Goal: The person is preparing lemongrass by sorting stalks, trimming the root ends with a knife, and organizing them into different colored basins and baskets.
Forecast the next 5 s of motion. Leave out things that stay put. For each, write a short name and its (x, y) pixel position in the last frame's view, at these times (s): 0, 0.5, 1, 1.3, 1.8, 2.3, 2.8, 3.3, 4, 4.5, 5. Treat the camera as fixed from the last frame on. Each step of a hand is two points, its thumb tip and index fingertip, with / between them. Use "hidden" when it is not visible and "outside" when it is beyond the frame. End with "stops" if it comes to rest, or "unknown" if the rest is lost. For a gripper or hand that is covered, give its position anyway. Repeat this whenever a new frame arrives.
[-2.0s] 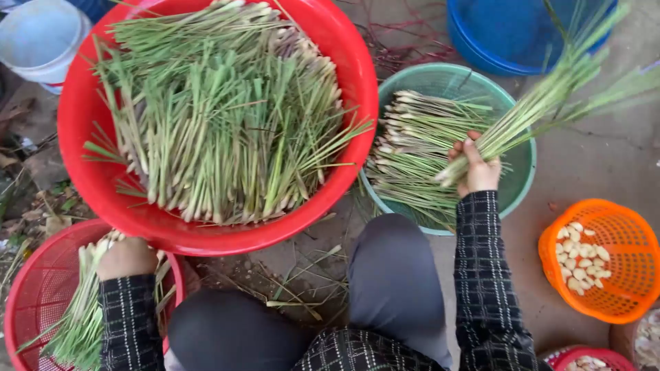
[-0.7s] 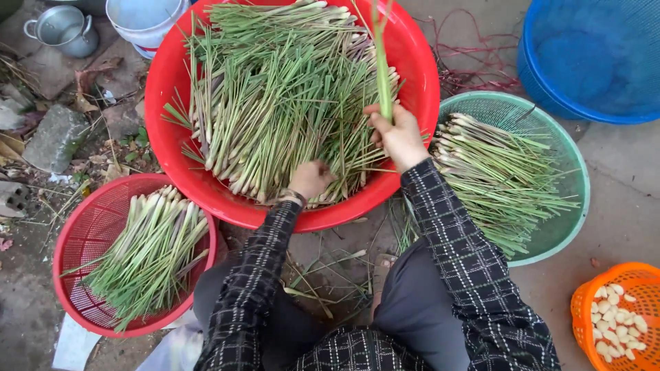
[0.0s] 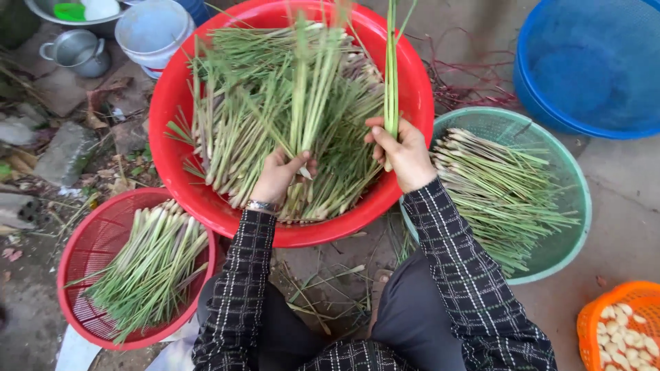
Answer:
small bunch of long lemongrass stalks: (391, 88) (329, 109) (343, 103) (370, 99) (361, 106) (428, 93) (411, 100) (392, 101) (399, 105) (396, 103) (378, 102)
few pale green lemongrass stalks: (307, 108) (305, 121) (298, 111) (297, 113) (322, 122) hidden hidden hidden hidden hidden hidden
left hand: (309, 152)/(306, 154) (325, 170)/(325, 161) (329, 162)/(326, 151) (321, 157)/(322, 145) (332, 169)/(334, 155) (342, 187)/(335, 193) (333, 210)/(324, 208) (212, 155)/(222, 140) (331, 195)/(330, 196) stops
right hand: (374, 129)/(369, 122) (318, 158)/(323, 149) (333, 154)/(342, 149) (352, 133)/(356, 132) (341, 154)/(346, 146) (397, 119)/(393, 114) (383, 123)/(381, 119) (366, 129)/(361, 127) (371, 130)/(367, 125) (371, 133)/(368, 126) (355, 131)/(351, 126)

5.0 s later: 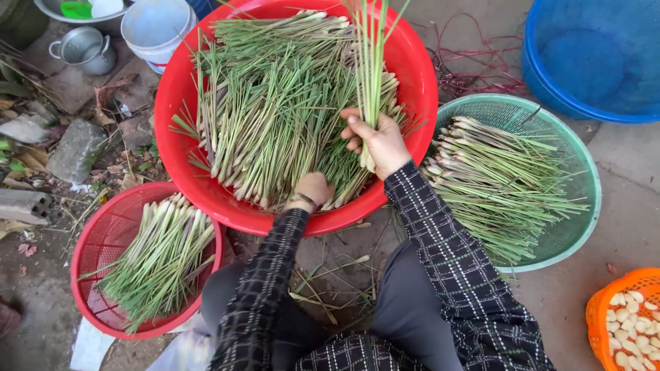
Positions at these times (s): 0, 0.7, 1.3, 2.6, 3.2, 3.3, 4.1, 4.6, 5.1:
small bunch of long lemongrass stalks: (369, 88) (347, 88) (260, 142) hidden hidden hidden hidden hidden hidden
handful of leafy lemongrass stalks: hidden hidden hidden hidden (241, 122) (233, 132) (272, 140) (253, 144) (261, 131)
left hand: (333, 187)/(326, 190) (212, 191)/(220, 191) (289, 189)/(283, 173) (326, 183)/(294, 179) (276, 159)/(277, 159) (271, 160)/(279, 158) (296, 171)/(296, 162) (272, 159)/(278, 150) (294, 152)/(292, 154)
right hand: (347, 118)/(344, 113) (325, 122)/(320, 118) (295, 172)/(296, 156) (321, 171)/(321, 167) (317, 173)/(314, 166) (302, 173)/(300, 165) (306, 178)/(310, 159) (315, 161)/(319, 150) (316, 155)/(321, 144)

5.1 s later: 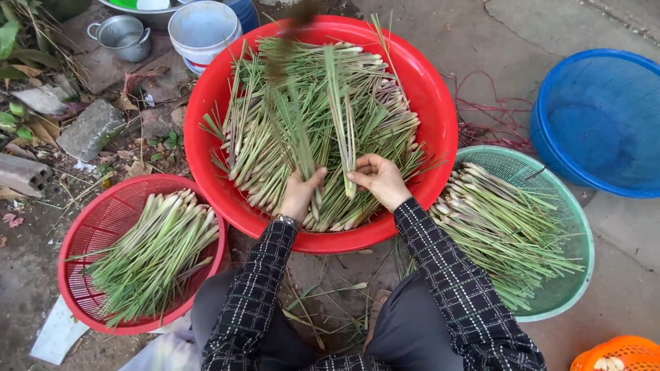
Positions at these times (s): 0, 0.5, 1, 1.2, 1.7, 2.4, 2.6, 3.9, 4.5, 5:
handful of leafy lemongrass stalks: (299, 144) (298, 134) (294, 130) (320, 137) (323, 136) (329, 149) (323, 154) (452, 121) (485, 139) (504, 240)
thin sprig of lemongrass stalks: hidden hidden hidden hidden hidden hidden hidden hidden (300, 140) (228, 144)
left hand: (326, 169)/(322, 170) (329, 157)/(324, 167) (320, 159)/(314, 166) (332, 162)/(336, 163) (322, 152)/(335, 151) (313, 149)/(334, 148) (323, 154)/(338, 162) (370, 214)/(379, 206) (340, 176)/(342, 163) (293, 169)/(291, 154)
right hand: (346, 176)/(351, 166) (341, 166)/(345, 158) (329, 221)/(337, 182) (329, 186)/(337, 157) (333, 189)/(334, 185) (329, 208)/(335, 195) (320, 203)/(327, 197) (440, 152)/(423, 128) (436, 157)/(434, 147) (492, 228)/(479, 233)

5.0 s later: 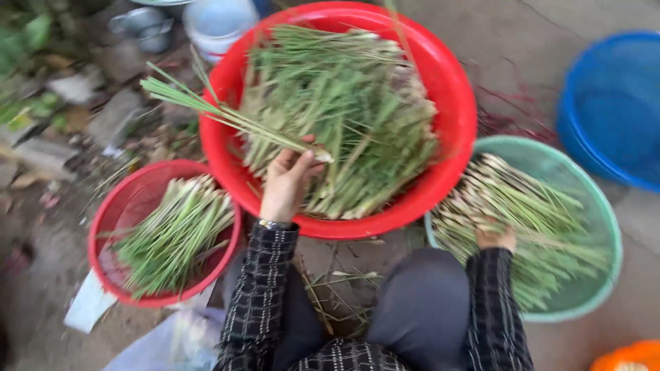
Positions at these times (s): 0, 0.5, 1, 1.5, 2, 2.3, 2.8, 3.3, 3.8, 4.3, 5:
thin sprig of lemongrass stalks: (247, 126) (167, 235) hidden hidden hidden hidden hidden hidden hidden hidden hidden
thick bundle of lemongrass stalks: hidden hidden hidden (348, 150) (325, 155) (326, 149) (348, 132) (363, 132) (364, 141) (358, 149) (429, 139)
left hand: (310, 152)/(308, 137) (188, 206)/(190, 208) (311, 192)/(305, 191) (331, 184)/(338, 168) (298, 176)/(284, 166) (306, 181)/(292, 169) (325, 168)/(312, 168) (358, 186)/(328, 143) (304, 131)/(314, 140) (355, 164)/(340, 155) (359, 135)/(378, 139)
right hand: (514, 222)/(500, 227) (509, 200)/(521, 199) (348, 182)/(351, 184) (325, 183)/(334, 176) (313, 173)/(326, 181) (306, 165)/(325, 177) (310, 152)/(321, 163) (360, 152)/(343, 157) (362, 159)/(341, 167) (337, 171)/(333, 176) (394, 154)/(400, 139)

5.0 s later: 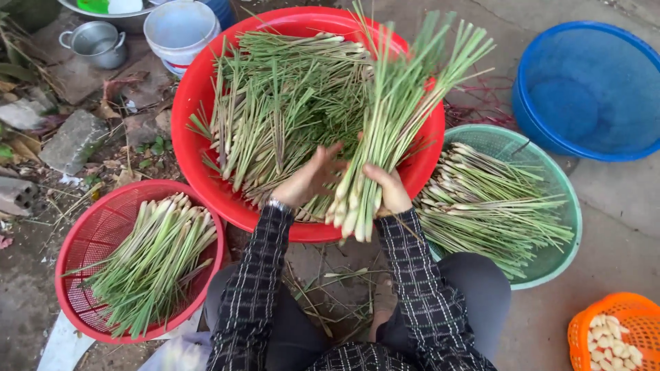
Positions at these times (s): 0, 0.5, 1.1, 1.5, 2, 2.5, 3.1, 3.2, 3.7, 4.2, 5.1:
thick bundle of lemongrass stalks: (390, 139) (428, 132) (313, 156) (298, 170) (331, 232) (347, 189) (339, 197) (342, 198) (342, 204) (316, 192) (312, 192)
left hand: (323, 142)/(342, 143) (333, 257)/(340, 265) (338, 197)/(292, 139) (326, 174)/(291, 138) (351, 243)/(353, 246) (325, 212)/(271, 156) (349, 235)/(345, 209) (354, 240)/(351, 211) (358, 244)/(352, 216) (345, 225)/(335, 199) (340, 220)/(331, 203)
right hand: (358, 157)/(363, 141) (395, 148)/(394, 147) (304, 199)/(320, 177) (300, 209)/(310, 178) (345, 171)/(314, 184) (342, 185)/(337, 165) (345, 174)/(387, 144) (362, 170)/(389, 147) (423, 148)/(420, 130) (348, 200)/(365, 178) (429, 132)/(424, 118)

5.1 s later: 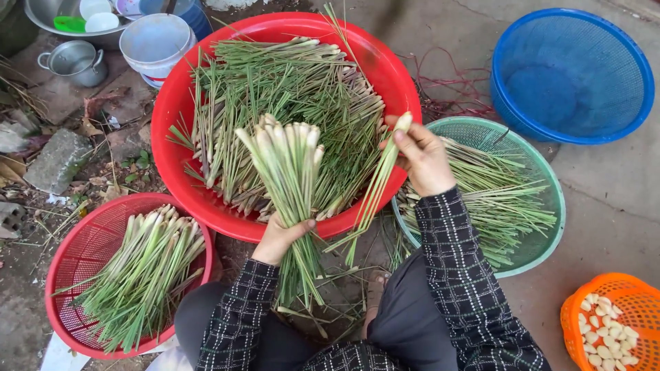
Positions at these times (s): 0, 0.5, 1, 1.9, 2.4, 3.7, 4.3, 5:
thick bundle of lemongrass stalks: (291, 196) (318, 207) (305, 207) (310, 201) (308, 200) (320, 210) (328, 206) (362, 188)
lemongrass stalk with fat white bulb: (382, 175) (349, 196) (339, 200) (353, 221) (357, 201) (408, 155) (365, 186) hidden
left hand: (320, 222)/(311, 205) (342, 238)/(336, 213) (326, 239)/(322, 221) (326, 235)/(319, 216) (316, 226)/(302, 212) (336, 239)/(326, 220) (351, 235)/(337, 207) (354, 256)/(341, 202)
right hand: (397, 128)/(392, 115) (347, 164)/(348, 151) (360, 183)/(358, 168) (353, 206)/(358, 208) (354, 194)/(349, 181) (434, 130)/(444, 136) (352, 174)/(355, 170) (350, 186)/(349, 171)

